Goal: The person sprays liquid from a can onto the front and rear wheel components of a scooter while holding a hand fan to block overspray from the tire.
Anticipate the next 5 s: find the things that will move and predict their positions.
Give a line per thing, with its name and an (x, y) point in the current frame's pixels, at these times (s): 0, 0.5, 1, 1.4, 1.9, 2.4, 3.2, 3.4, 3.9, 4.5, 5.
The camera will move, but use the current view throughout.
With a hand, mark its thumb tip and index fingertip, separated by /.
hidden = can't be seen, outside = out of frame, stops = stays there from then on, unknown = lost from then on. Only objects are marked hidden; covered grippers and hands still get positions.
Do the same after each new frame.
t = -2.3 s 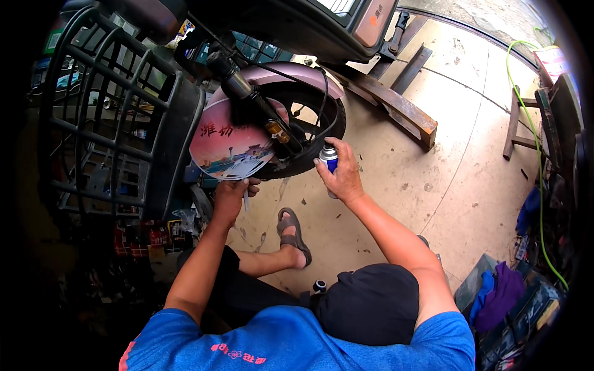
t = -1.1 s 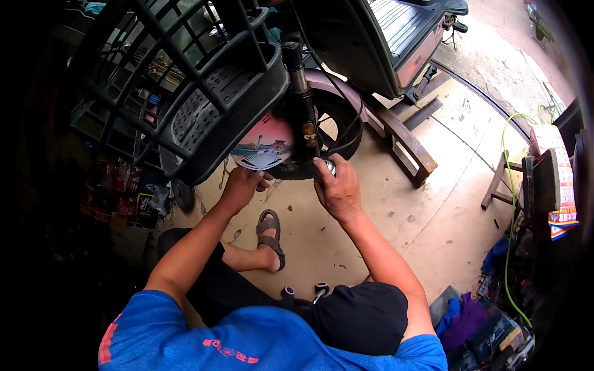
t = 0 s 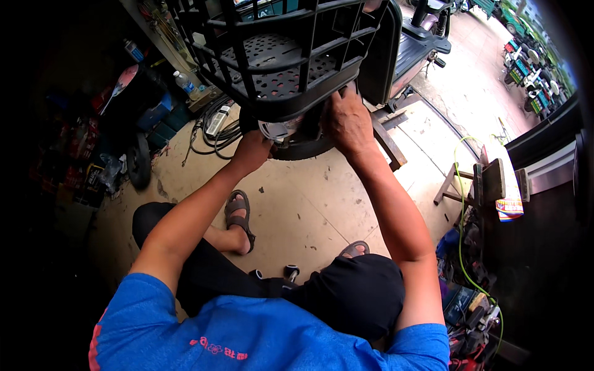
round pink hand fan: (281, 126) (204, 120) (207, 98) (230, 132) (227, 116) (246, 81) (299, 91) (307, 89) (308, 95) (304, 103) (306, 101)
blue and white spray can: (345, 171) (357, 204) (376, 218) (401, 219) (432, 222) (366, 204) (271, 186) (254, 183) (271, 145) (281, 152) (283, 133)
black scooter front wheel: (299, 130) (299, 130) (296, 117) (303, 134) (317, 135) stops
left hand: (270, 141)/(275, 142) (208, 159)/(208, 156) (232, 105)/(238, 103) (263, 156)/(267, 149) (251, 153)/(258, 154) (248, 114)/(249, 119) (274, 106)/(275, 109) (284, 110)/(285, 114) (286, 121)/(289, 124) (289, 132)/(290, 138) (289, 131)/(292, 136)
right hand: (328, 106)/(330, 92) (346, 195)/(361, 175) (368, 207)/(386, 190) (390, 212)/(411, 200) (428, 213)/(452, 203) (360, 197)/(373, 163) (269, 195)/(281, 157) (257, 171)/(282, 152) (274, 140)/(283, 124) (285, 143)/(296, 134) (285, 127)/(295, 114)

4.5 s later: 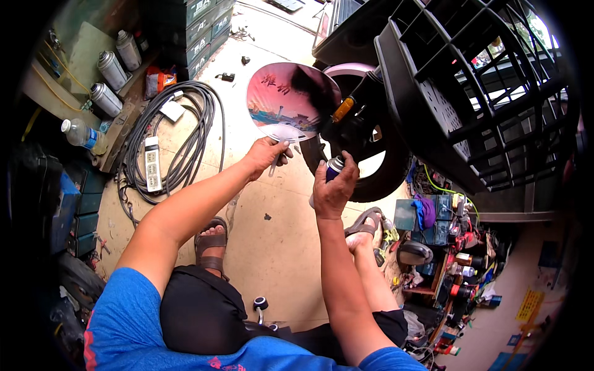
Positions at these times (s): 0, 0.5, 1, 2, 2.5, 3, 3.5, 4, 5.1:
round pink hand fan: (293, 101) (301, 99) (316, 89) (324, 89) (328, 84) (330, 99) (322, 99) (321, 101) (291, 131)
blue and white spray can: (329, 176) (339, 158) (363, 141) (360, 126) (355, 126) (344, 135) (335, 143) (327, 150) (321, 154)
left hand: (288, 143)/(290, 149) (293, 142)/(296, 146) (292, 131)/(300, 129) (292, 129)/(303, 123) (294, 124)/(303, 121) (296, 138)/(305, 133) (296, 140)/(304, 138) (295, 140)/(303, 138) (297, 170)/(301, 180)
right hand: (323, 164)/(345, 152) (331, 148)/(353, 135) (355, 124)/(381, 110) (348, 111)/(368, 87) (345, 109)/(361, 86) (326, 137)/(330, 116) (328, 132)/(330, 114) (321, 150)/(330, 125) (314, 153)/(324, 128)

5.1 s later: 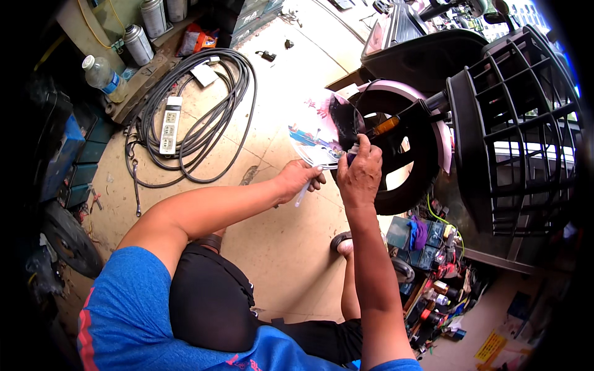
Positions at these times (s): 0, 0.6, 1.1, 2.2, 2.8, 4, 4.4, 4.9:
round pink hand fan: (325, 128) (309, 109) (376, 87) (336, 86) (340, 108) (379, 111) (420, 95) (446, 87)
blue and white spray can: (352, 160) (373, 185) (391, 162) (362, 240) (372, 219) (369, 232) (371, 234) (449, 187)
left hand: (321, 167)/(323, 178) (293, 152)/(293, 159) (342, 120)/(349, 119) (304, 124)/(301, 129) (267, 136)/(266, 138) (343, 112)/(359, 103) (423, 73)/(425, 55) (406, 59)/(413, 40)
right hand: (345, 156)/(362, 136) (370, 164)/(394, 151) (392, 140)/(414, 132) (368, 221)/(394, 216) (391, 205)/(407, 198) (379, 220)/(394, 216) (377, 223)/(394, 219) (454, 180)/(461, 185)

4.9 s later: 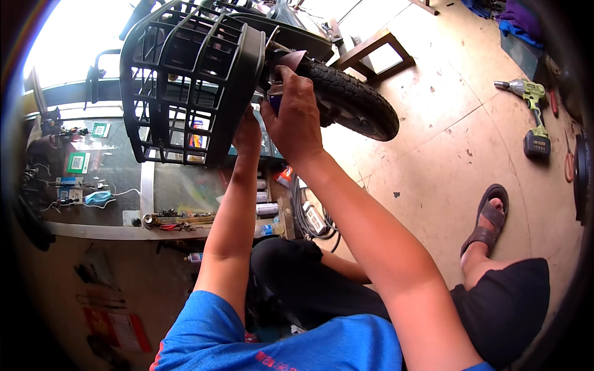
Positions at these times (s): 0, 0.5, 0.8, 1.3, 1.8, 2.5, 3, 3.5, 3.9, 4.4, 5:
round pink hand fan: (270, 39) (268, 56) (264, 61) (264, 62) (265, 65) hidden hidden hidden (272, 161) (301, 183) (311, 186)
blue and white spray can: (276, 100) hidden hidden hidden hidden hidden hidden (313, 157) (381, 207) (394, 236) (394, 236)
left hand: (249, 107)/(239, 100) (254, 113)/(244, 107) (252, 117)/(242, 110) stops
right hand: (264, 102)/(281, 68) (257, 98)/(273, 70) (252, 92)/(271, 68) (249, 88)/(272, 64) (253, 92)/(271, 64) (259, 87)/(276, 62) (257, 109)/(271, 83) (314, 168)/(312, 142) (384, 211)/(379, 190) (388, 181)/(394, 159) (352, 138)/(365, 101)

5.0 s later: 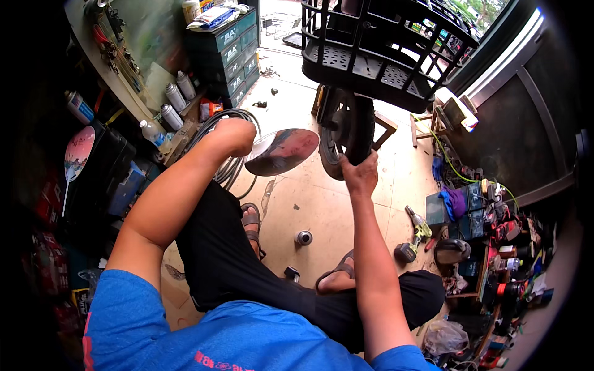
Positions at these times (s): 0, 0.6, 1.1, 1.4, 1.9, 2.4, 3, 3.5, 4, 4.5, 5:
round pink hand fan: (281, 152) (257, 134) (250, 133) (254, 152) (297, 145) (318, 167) (336, 184) (332, 201) (351, 209) (340, 142) (334, 137)
blue and white spray can: (303, 238) (303, 238) (354, 222) (387, 209) (442, 184) (416, 198) (406, 216) (406, 216) (426, 191) (450, 156) (410, 147)
black scooter front wheel: (346, 130) (323, 123) stops
left hand: (236, 145)/(237, 145) (217, 142)/(219, 138) (212, 141)/(212, 144) (212, 151)/(212, 149) (238, 147)/(231, 150) (283, 162)/(276, 160) (313, 200)/(307, 201) (312, 248)/(303, 249) (330, 256)/(318, 255) (318, 176)/(308, 176) (313, 169)/(303, 174)
right hand: (340, 156)/(369, 149) (286, 161)/(303, 145) (295, 239)/(303, 232) (309, 227)/(315, 221) (443, 188)/(455, 172) (423, 184)/(421, 188) (407, 239)/(421, 235) (400, 253)/(406, 251) (398, 216)/(408, 209) (449, 145)/(445, 127) (414, 129)/(408, 114)

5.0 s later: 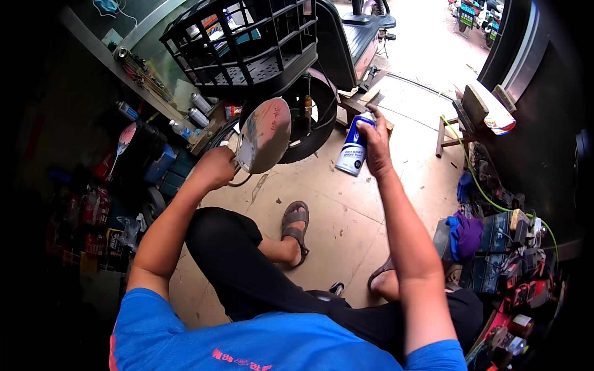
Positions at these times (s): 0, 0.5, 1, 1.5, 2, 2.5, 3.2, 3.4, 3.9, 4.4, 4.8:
round pink hand fan: (265, 135) (256, 141) (256, 146) (266, 142) (274, 139) (273, 138) (273, 134) (274, 133) (274, 130) (264, 118) (270, 115)
blue and white spray can: (355, 146) (333, 155) (324, 161) (321, 163) (320, 153) (318, 147) (309, 151) (321, 137) (322, 109) (323, 109) (326, 116)
left hand: (232, 162)/(228, 165) (232, 175)/(229, 177) (235, 181)/(230, 182) (243, 176)/(238, 179) (253, 173)/(250, 180) (254, 170)/(252, 178) (254, 166)/(252, 174) (255, 166)/(252, 173) (255, 165)/(252, 172) (246, 153)/(240, 154) (251, 146)/(245, 147)
right hand: (361, 123)/(368, 106) (344, 138)/(333, 127) (326, 143)/(330, 129) (322, 144)/(323, 136) (309, 144)/(321, 128) (308, 145)/(320, 128) (299, 151)/(309, 132) (310, 135)/(320, 119) (312, 110)/(318, 90) (312, 109)/(317, 89) (315, 114)/(316, 95)

